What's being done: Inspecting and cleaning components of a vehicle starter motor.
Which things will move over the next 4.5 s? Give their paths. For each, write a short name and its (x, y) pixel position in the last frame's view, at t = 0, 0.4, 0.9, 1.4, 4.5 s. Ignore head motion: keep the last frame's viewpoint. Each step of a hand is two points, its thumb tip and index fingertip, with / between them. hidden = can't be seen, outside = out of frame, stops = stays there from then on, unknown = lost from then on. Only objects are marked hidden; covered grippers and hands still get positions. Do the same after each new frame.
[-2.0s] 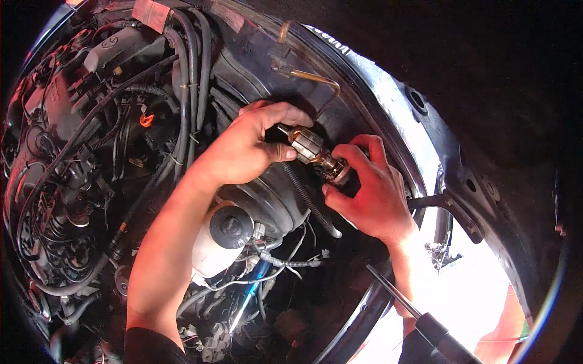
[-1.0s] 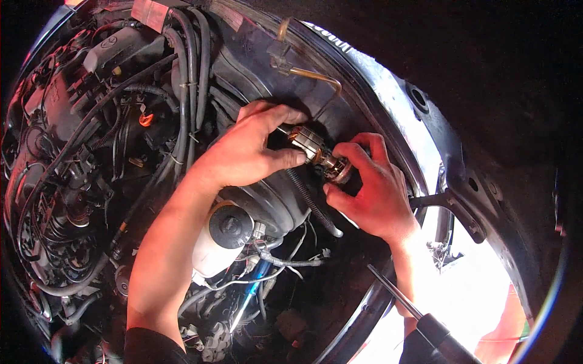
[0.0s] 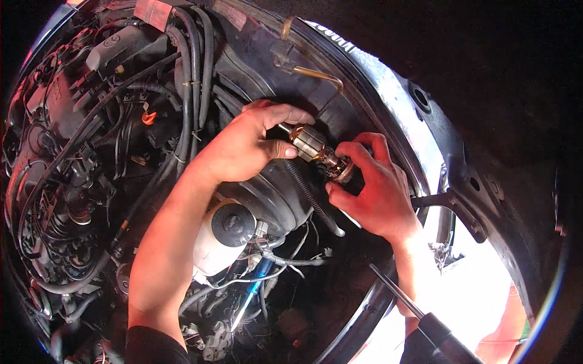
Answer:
left hand: (295, 154)/(312, 123) (292, 150)/(306, 116) (299, 150)/(304, 120) (290, 149)/(309, 114) outside
right hand: (335, 189)/(342, 151) (336, 189)/(342, 151) (332, 191)/(338, 152) (334, 190)/(343, 153) (334, 182)/(328, 160)

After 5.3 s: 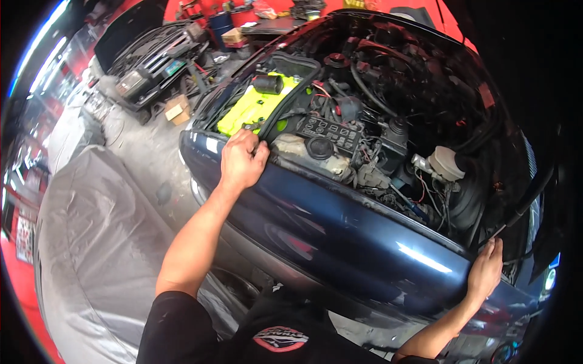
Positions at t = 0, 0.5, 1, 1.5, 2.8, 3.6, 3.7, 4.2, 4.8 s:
black cylindrical motor housing: (268, 84) (268, 84) (268, 84) (268, 84) (191, 62) (150, 90) (153, 84) (197, 56) (228, 39)
left hand: (263, 145)/(253, 150) (255, 160)/(253, 155) (253, 162)/(254, 155) (206, 185)/(203, 174) (129, 155)/(129, 151) (147, 91)/(146, 87) (151, 85)/(149, 83) (180, 56)/(179, 49) (217, 40)/(219, 33)
right hand: (494, 242)/(497, 239) (494, 236)/(499, 230) (496, 248)/(504, 241) (248, 98)/(238, 72) (189, 48)/(189, 54) (155, 81)/(152, 86) (158, 77)/(156, 82) (201, 50)/(194, 54) (232, 34)/(226, 37)

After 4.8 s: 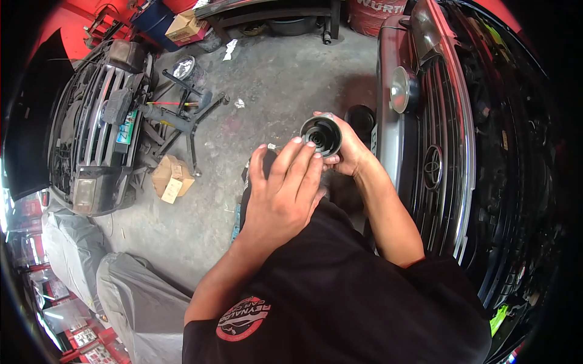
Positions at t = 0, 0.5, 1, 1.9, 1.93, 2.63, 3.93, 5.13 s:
black cylindrical motor housing: (321, 136) (317, 94) (293, 19) outside outside outside outside outside
left hand: (317, 191)/(316, 159) (324, 101)/(320, 99) (291, 20)/(287, 19) outside outside outside outside outside
right hand: (323, 107)/(316, 135) (321, 70)/(310, 87) (296, 10)/(288, 14) outside outside outside outside outside

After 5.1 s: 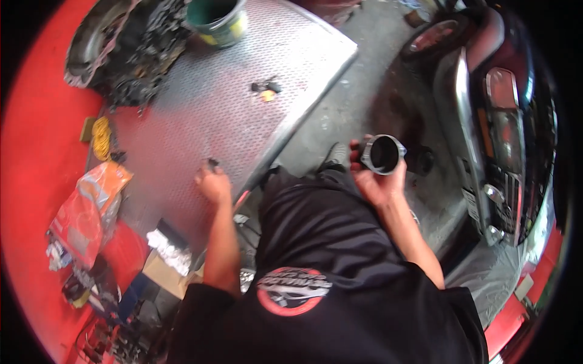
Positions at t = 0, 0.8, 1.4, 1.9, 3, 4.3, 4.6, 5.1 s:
black cylindrical motor housing: (382, 155) (396, 159) (377, 173) (377, 173) (388, 174) (391, 177) (396, 178) (385, 165)
curved dark magnet segment: (214, 165) (234, 169) (214, 161) (240, 169) (210, 168) (223, 174) stops
left hand: (215, 170)/(203, 163) (362, 163)/(364, 148) (220, 169)/(208, 165) (237, 176)/(232, 168) (219, 172)/(207, 175) (382, 186)/(396, 170) (387, 182)/(390, 173) (376, 166)/(383, 156)
right hand: (388, 142)/(366, 137) (405, 129)/(392, 133) (385, 146)/(376, 150) (387, 147)/(379, 152) (397, 154)/(384, 155) (408, 157)/(393, 155) (408, 155)/(393, 152) (400, 146)/(387, 146)

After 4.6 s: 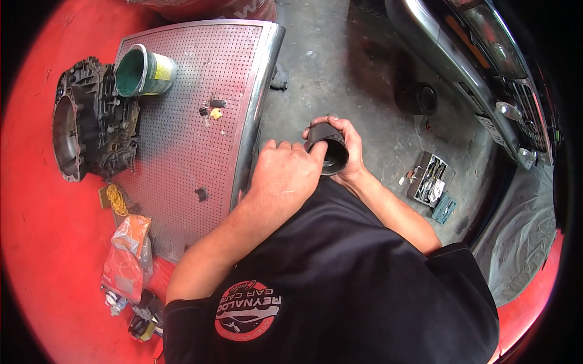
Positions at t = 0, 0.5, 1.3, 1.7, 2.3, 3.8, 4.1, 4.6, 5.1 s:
black cylindrical motor housing: (328, 149) (315, 138) (311, 125) (314, 133) (310, 137) (306, 125) (306, 130) (352, 114) (330, 137)
curved magnet segment with rusty back: hidden hidden hidden hidden hidden hidden hidden (237, 133) (292, 155)
left hand: (305, 162)/(307, 150) (291, 148)/(300, 133) (307, 162)/(313, 141) (308, 156)/(311, 150) (305, 161)/(307, 155) (305, 153)/(306, 147) (292, 158)/(301, 148) (247, 147)/(245, 128) (295, 164)/(291, 149)
right hand: (333, 118)/(314, 122) (325, 110)/(308, 117) (313, 104)/(302, 114) (316, 111)/(307, 120) (313, 117)/(304, 125) (305, 112)/(300, 122) (303, 112)/(296, 123) (359, 98)/(338, 108) (339, 111)/(320, 116)

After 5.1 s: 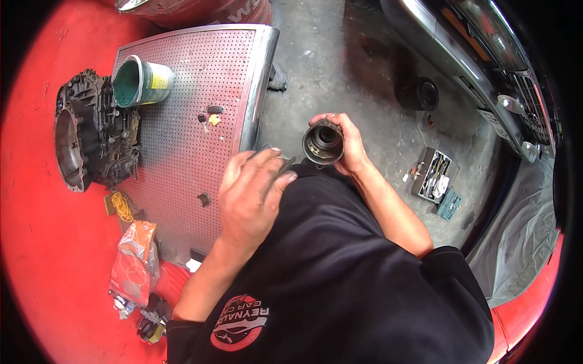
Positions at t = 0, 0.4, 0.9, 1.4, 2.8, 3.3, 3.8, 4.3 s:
black cylindrical motor housing: (323, 143) (334, 144) (317, 172) (312, 169) (326, 147) (322, 146) (323, 148) (314, 147)
curved magnet segment with rusty back: (281, 167) (296, 154) (283, 129) (284, 133) (276, 141) (279, 152) (280, 149) (305, 163)
left hand: (284, 175)/(278, 161) (298, 171)/(299, 154) (265, 142)/(267, 128) (277, 145)/(277, 129) (275, 152)/(269, 139) (279, 162)/(275, 150) (274, 164)/(267, 150) (303, 177)/(313, 162)
right hand: (331, 115)/(312, 122) (337, 119)/(318, 127) (299, 121)/(278, 136) (299, 122)/(282, 136) (318, 119)/(299, 131) (315, 119)/(297, 132) (316, 119)/(300, 130) (312, 116)/(300, 125)

